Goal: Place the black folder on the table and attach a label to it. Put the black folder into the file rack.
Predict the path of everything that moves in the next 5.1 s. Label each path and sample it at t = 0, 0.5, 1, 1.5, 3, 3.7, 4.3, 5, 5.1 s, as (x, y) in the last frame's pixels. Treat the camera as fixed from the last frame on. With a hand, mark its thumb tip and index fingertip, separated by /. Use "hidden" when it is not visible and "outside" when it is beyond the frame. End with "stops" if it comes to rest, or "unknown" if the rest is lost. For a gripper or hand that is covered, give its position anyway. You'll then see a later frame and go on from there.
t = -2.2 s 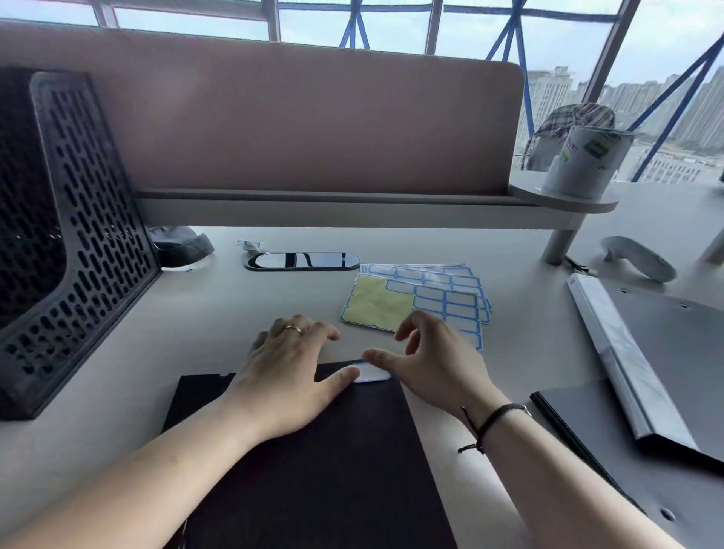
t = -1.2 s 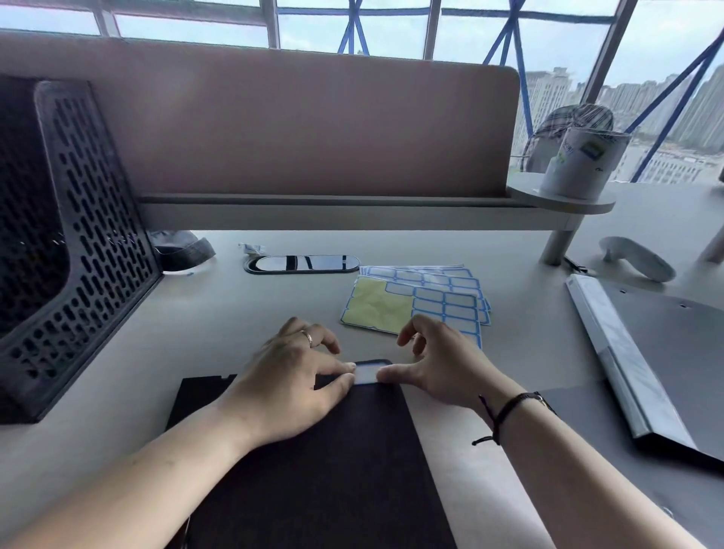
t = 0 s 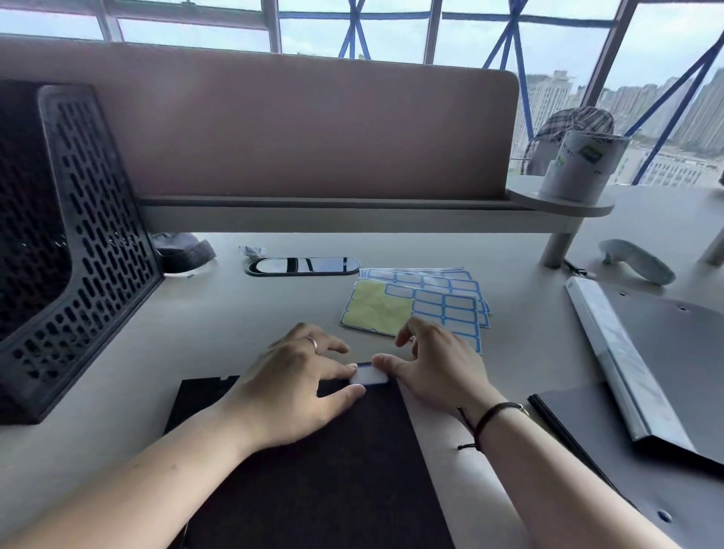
black clipboard folder with metal clip: (311, 478) (311, 478) (311, 478) (311, 478) (223, 532) outside outside outside outside
left hand: (362, 386)/(361, 366) (367, 395)/(369, 381) (363, 391)/(364, 361) (356, 383)/(351, 367) outside/(50, 466) unknown
right hand: (372, 353)/(399, 340) (365, 374)/(392, 347) (367, 354)/(398, 344) (385, 342)/(406, 352) outside/(249, 449) outside outside outside outside

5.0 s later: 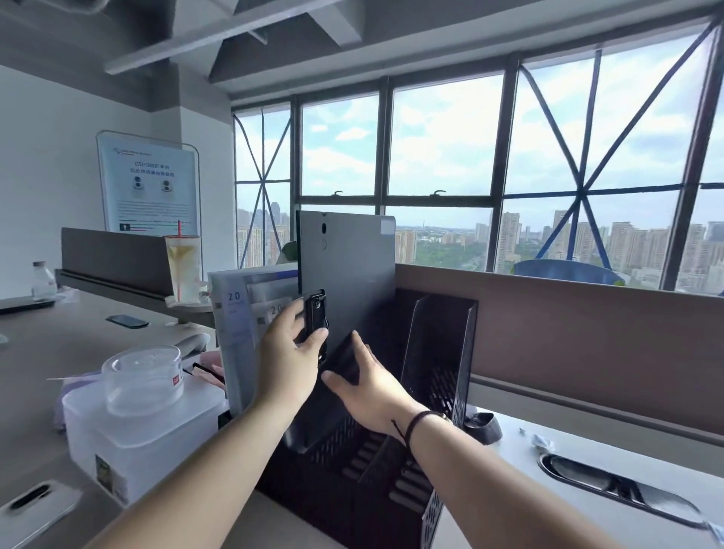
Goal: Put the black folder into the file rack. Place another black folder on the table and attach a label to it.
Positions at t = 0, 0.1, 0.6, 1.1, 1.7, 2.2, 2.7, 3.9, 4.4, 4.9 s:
black clipboard folder with metal clip: (347, 311) (348, 311) (346, 360) stops
left hand: (322, 333)/(317, 301) (324, 332)/(317, 300) (324, 397)/(311, 367) (359, 405)/(344, 345) outside unknown
right hand: (321, 373)/(355, 329) (323, 375)/(355, 329) (321, 429)/(354, 383) (375, 448)/(378, 392) outside unknown

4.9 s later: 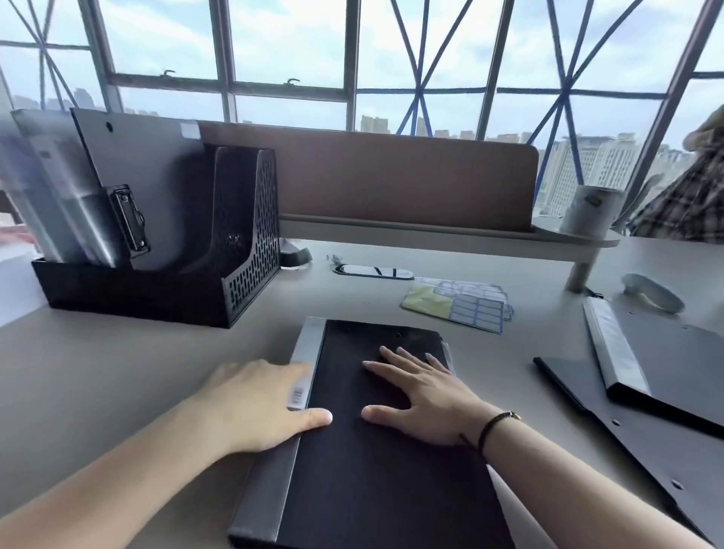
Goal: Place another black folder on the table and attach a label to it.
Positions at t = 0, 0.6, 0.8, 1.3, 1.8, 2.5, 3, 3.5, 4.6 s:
black folder with silver spine: (364, 436) (364, 399) stops
half-used label sheet with yellow backing: (452, 308) (452, 308) (452, 308) (398, 304) (377, 307) (373, 298) (384, 291) (387, 285) (391, 285)
left hand: (336, 411)/(318, 360) (390, 326)/(382, 299) (400, 321)/(391, 307) (365, 294)/(347, 272) (358, 301)/(337, 284) (359, 290)/(353, 259) (379, 278)/(377, 262) (378, 269)/(372, 241) (375, 274)/(375, 242)
right hand: (364, 411)/(363, 358) (414, 318)/(422, 309) (410, 303)/(425, 298) (367, 312)/(370, 310) (366, 315)/(358, 314) (374, 295)/(377, 284) (373, 276)/(378, 268) (379, 273)/(378, 267) (385, 276)/(382, 283)

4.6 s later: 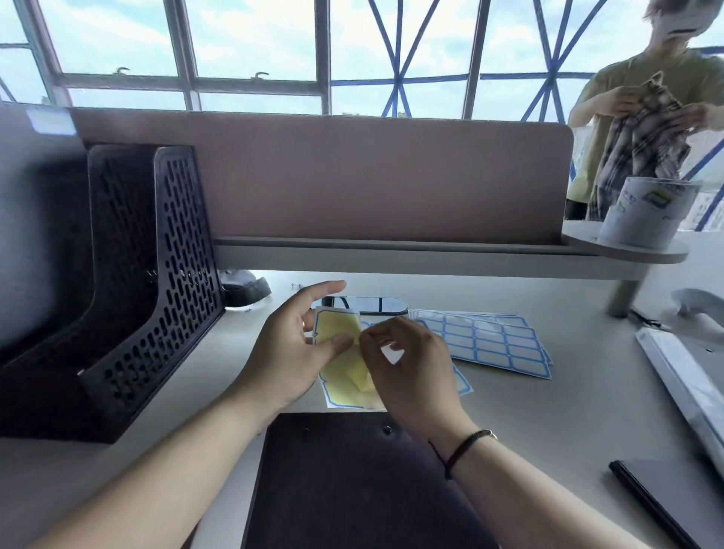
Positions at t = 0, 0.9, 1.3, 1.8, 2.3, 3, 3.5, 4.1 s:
half-used label sheet with yellow backing: (376, 360) (372, 359) (365, 361) (344, 373) stops
small white label with blue border: (371, 325) (384, 323) (380, 331) (370, 331) (363, 342) (421, 393) (425, 422) (427, 434)
left hand: (349, 335)/(347, 283) (333, 331)/(346, 296) (327, 333)/(334, 297) (299, 293)/(294, 310) (351, 336)/(356, 343) (412, 378)/(405, 392) (408, 409)/(402, 418) (420, 423)/(411, 404)
right hand: (365, 337)/(361, 349) (402, 324)/(396, 331) (393, 330)/(389, 337) (386, 331)/(387, 335) (354, 359)/(370, 335) (437, 390)/(436, 365) (436, 414)/(433, 388) (437, 422)/(441, 380)

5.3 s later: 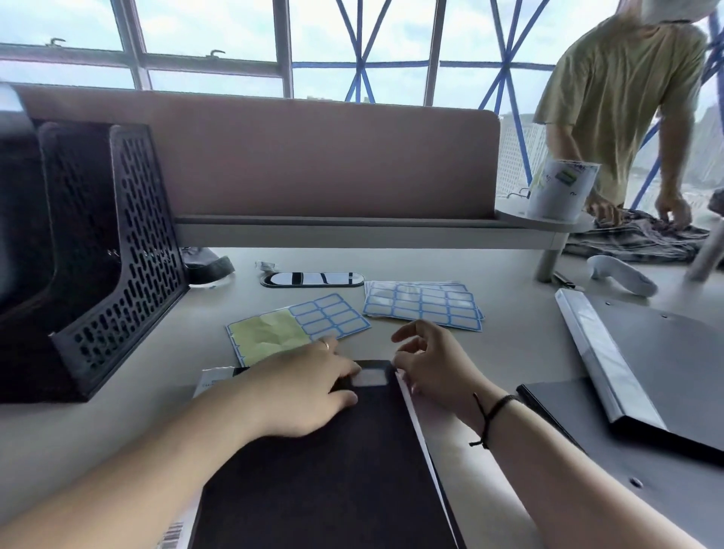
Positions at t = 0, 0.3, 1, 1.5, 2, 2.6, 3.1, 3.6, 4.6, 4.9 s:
black folder with silver spine: (311, 466) (311, 466) (311, 466) (311, 466) (311, 466) (311, 466) (311, 466) (311, 466) (324, 488) (319, 538)
small white label with blue border: (369, 377) (369, 377) (369, 377) (369, 377) (369, 377) (369, 377) (369, 377) (369, 377) (369, 384) (368, 411)
left hand: (361, 391)/(364, 367) (380, 434)/(363, 359) (384, 442)/(366, 358) (384, 436)/(358, 352) (380, 448)/(369, 368) (377, 420)/(355, 365) (376, 433)/(358, 353) (384, 432)/(371, 376) (299, 434)/(274, 384) (242, 503)/(227, 412)
right hand: (394, 358)/(392, 344) (356, 393)/(351, 360) (356, 408)/(365, 357) (359, 402)/(366, 354) (368, 397)/(381, 352) (370, 400)/(380, 355) (373, 399)/(390, 358) (372, 407)/(391, 361) (378, 418)/(384, 370) (358, 516)/(366, 434)

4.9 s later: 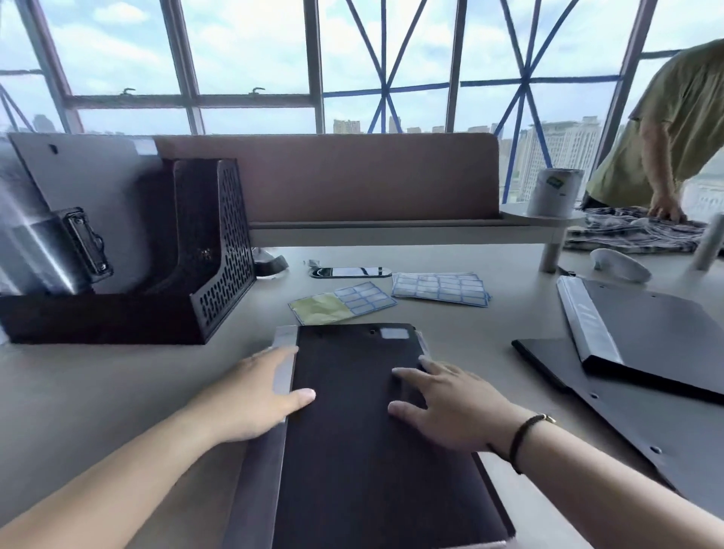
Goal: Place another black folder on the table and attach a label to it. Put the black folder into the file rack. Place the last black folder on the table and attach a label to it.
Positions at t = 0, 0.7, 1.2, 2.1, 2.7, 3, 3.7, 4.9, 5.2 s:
black folder with silver spine: (362, 430) (317, 409) (99, 270) (71, 153) (98, 199) (92, 197) (109, 200) hidden hidden
black folder with silver spine: (645, 334) (645, 334) (645, 334) (645, 334) (645, 334) (645, 334) (645, 334) (667, 330) (660, 332)
small white label with blue border: (394, 333) (357, 323) (141, 137) (92, 58) (114, 131) (110, 129) (125, 130) hidden hidden
left hand: (317, 385)/(302, 341) (239, 379)/(238, 325) (31, 281)/outside (55, 187)/outside (92, 241)/(44, 188) (99, 253)/(50, 209) (324, 314)/(328, 270) (603, 315)/(576, 294) (617, 324)/(591, 285)
right hand: (389, 401)/(393, 362) (339, 391)/(345, 347) (113, 323)/(121, 238) (80, 201)/(105, 148) (108, 256)/(129, 210) (111, 268)/(137, 226) (360, 330)/(360, 291) (682, 360)/(686, 339) (677, 361)/(679, 339)

